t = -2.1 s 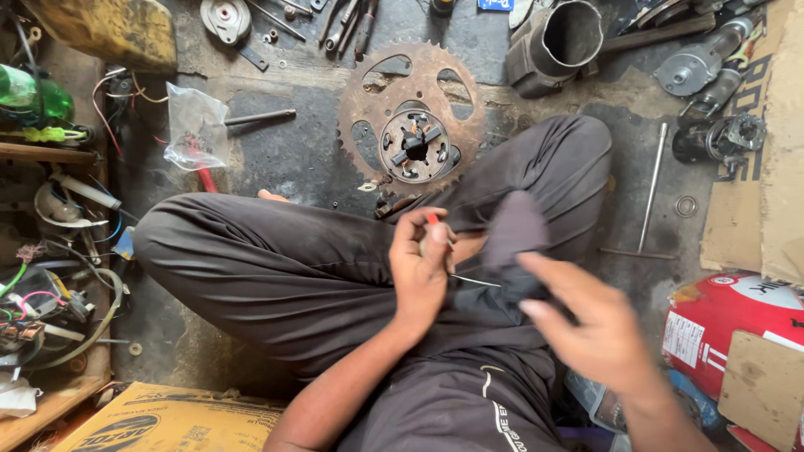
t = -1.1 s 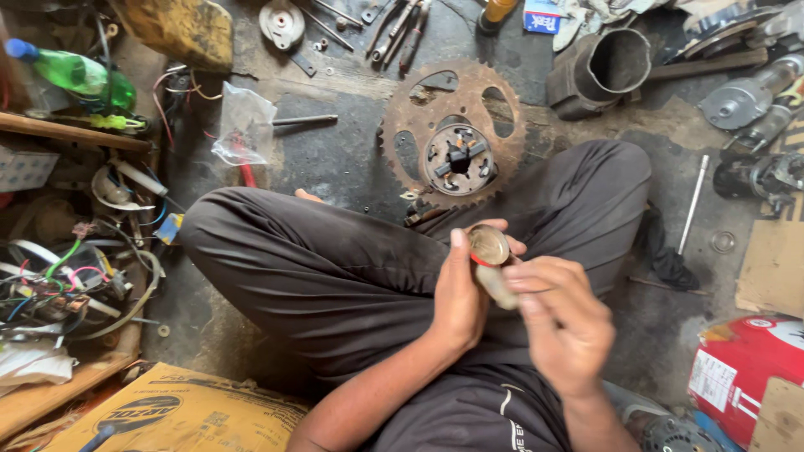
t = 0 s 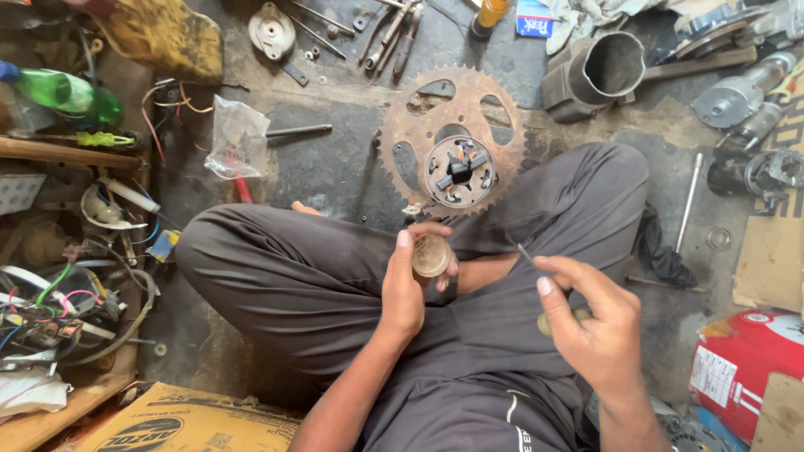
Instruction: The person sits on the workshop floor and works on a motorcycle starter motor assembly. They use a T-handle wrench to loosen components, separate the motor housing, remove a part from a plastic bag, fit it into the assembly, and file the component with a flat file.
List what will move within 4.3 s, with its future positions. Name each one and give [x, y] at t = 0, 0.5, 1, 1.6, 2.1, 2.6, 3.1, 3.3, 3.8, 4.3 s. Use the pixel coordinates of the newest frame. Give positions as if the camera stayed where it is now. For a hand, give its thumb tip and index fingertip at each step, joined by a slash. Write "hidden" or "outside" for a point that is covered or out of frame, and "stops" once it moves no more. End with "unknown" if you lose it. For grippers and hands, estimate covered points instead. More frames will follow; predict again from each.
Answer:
small round tin with red rim: [430, 256] [459, 271] hidden hidden hidden [498, 244] stops
thin screwdriver with stubby tan handle: [550, 301] [497, 334] [526, 324] stops
rusty metal pliers: [383, 34] [383, 34] [383, 34] [393, 20] [484, 87] [688, 237] [551, 261] [551, 248] [535, 215] [535, 217]
left hand: [407, 230]/[452, 230] [450, 243]/[478, 258] [561, 312]/[541, 303] [521, 249]/[524, 225] [516, 240]/[506, 216] [430, 223]/[416, 204] [476, 197]/[452, 122] [474, 200]/[441, 138] [472, 204]/[447, 130] [472, 206]/[448, 133]
right hand: [541, 280]/[543, 260] [512, 342]/[504, 326] [484, 67]/[482, 56] outside outside [767, 188]/[711, 158] [552, 305]/[550, 245] [563, 298]/[563, 268] [589, 267]/[559, 226] [582, 264]/[560, 226]

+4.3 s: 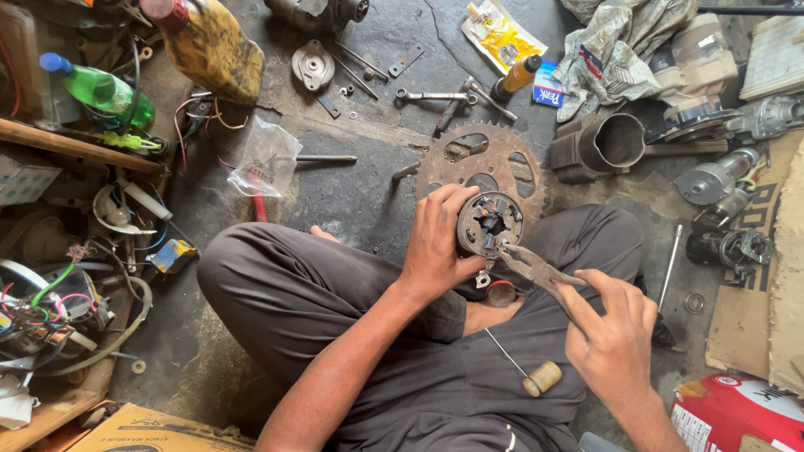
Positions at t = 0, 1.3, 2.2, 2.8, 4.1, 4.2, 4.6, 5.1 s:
right hand: [580, 323]/[563, 284] [587, 319]/[570, 287] [576, 330]/[557, 301] [574, 338]/[562, 299] [583, 328]/[567, 293] [583, 331]/[568, 294] [577, 322]/[560, 297] [580, 335]/[568, 303]

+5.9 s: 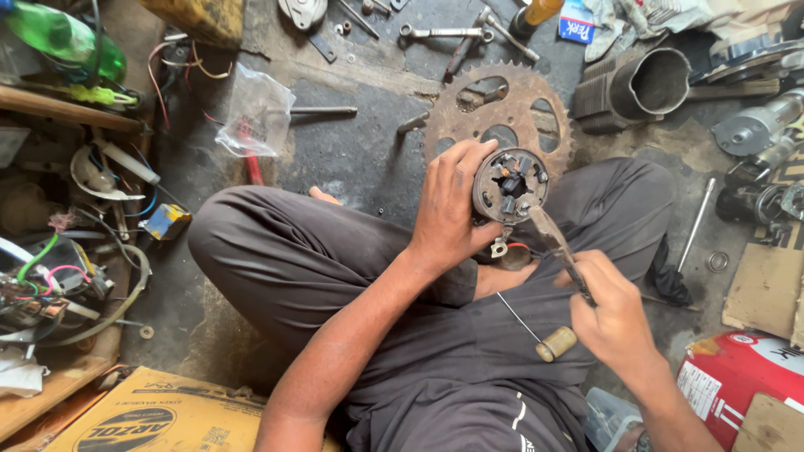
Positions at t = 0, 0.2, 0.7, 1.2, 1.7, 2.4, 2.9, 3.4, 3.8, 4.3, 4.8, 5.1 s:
cylindrical starter motor housing with brush plate: [510, 186] [502, 178] [592, 168] [569, 183] [581, 192] [611, 211] [625, 220] [525, 187] [497, 163] [502, 152] stops
rusty metal pliers: [559, 249] [613, 248] [640, 266] [633, 268] hidden hidden hidden [633, 233] [610, 218] [569, 127] [570, 114] [616, 130]
long rusty flat file blade: hidden hidden hidden hidden hidden hidden hidden hidden hidden hidden outside [648, 189]
left hand: [496, 221]/[489, 141] [513, 212]/[490, 139] [518, 147]/[650, 143] [500, 167]/[629, 165] [509, 178]/[625, 183] [531, 192]/[663, 225] [535, 196]/[677, 237] [534, 219]/[506, 147] [495, 203]/[475, 126] [341, 130]/[296, 58] [158, 108]/[125, 62] [592, 303]/[580, 279]
right hand: [582, 290]/[569, 277] [587, 300]/[579, 276] [624, 277]/[626, 260] [613, 256]/[626, 259] [608, 254]/[632, 235] [645, 265]/[632, 233] [611, 268]/[626, 247] [617, 275]/[614, 253] [604, 264]/[604, 235] [573, 152]/[572, 130] [580, 138]/[590, 118] [619, 242]/[619, 196]

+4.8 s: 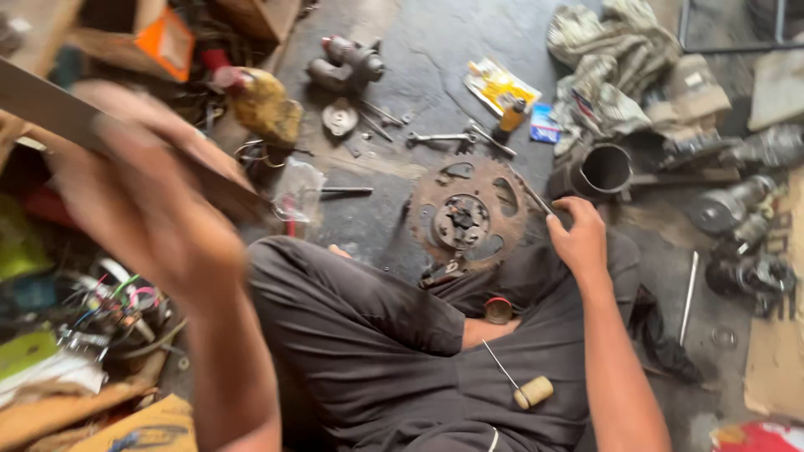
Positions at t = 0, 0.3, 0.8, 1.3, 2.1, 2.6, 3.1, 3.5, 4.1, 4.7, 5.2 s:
cylindrical starter motor housing with brush plate: [461, 221] [461, 221] [469, 225] [473, 232] stops
long rusty flat file blade: [132, 144] [565, 246] [491, 273] [496, 260] [504, 273] [503, 244] [506, 239] [506, 249] [513, 256] stops
left hand: [200, 162]/[191, 144] [516, 337]/[514, 320] [466, 260]/[466, 188] [477, 262]/[464, 196] [476, 263]/[465, 197] [477, 262]/[464, 196] [485, 259]/[459, 197] stops
right hand: [550, 218]/[557, 202] [555, 294]/[553, 255] [493, 268]/[515, 232] [499, 266]/[514, 229] [507, 276]/[519, 242] [505, 242]/[519, 209] [508, 242]/[522, 212] [507, 255]/[522, 224] [514, 252]/[525, 219] [504, 246]/[511, 212] [510, 253]/[519, 219]

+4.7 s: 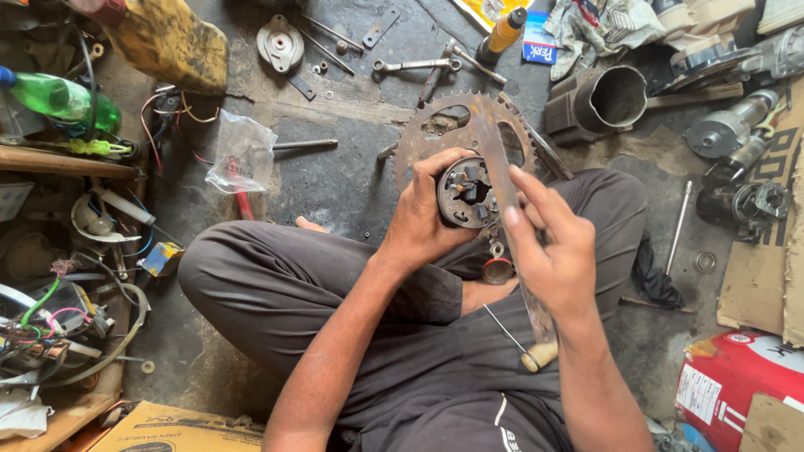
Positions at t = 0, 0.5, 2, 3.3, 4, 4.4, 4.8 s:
long rusty flat file blade: [514, 223] [517, 225] [512, 210] [510, 255] [517, 247] [511, 250] [515, 269]
right hand: [508, 209]/[516, 169] [515, 217]/[526, 176] [516, 212]/[526, 170] [505, 258]/[523, 218] [519, 232]/[556, 185] [513, 231]/[543, 179] [514, 249]/[537, 195]

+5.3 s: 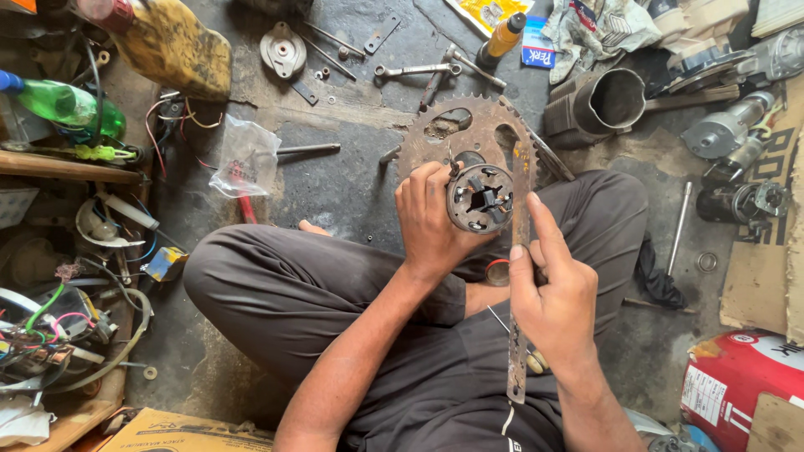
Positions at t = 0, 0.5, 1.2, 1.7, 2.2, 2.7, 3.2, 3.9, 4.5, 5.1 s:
long rusty flat file blade: [519, 269] [518, 272] [523, 278] [523, 283] [525, 283] [524, 237] [524, 203] [527, 216] stops
right hand: [519, 248]/[538, 195] [518, 251]/[537, 199] [520, 256]/[539, 206] [521, 261]/[536, 210] [521, 254]/[531, 201] [524, 216]/[541, 164] [524, 184]/[537, 138] [530, 207]/[545, 163] [522, 202]/[536, 156] [527, 204]/[543, 161]

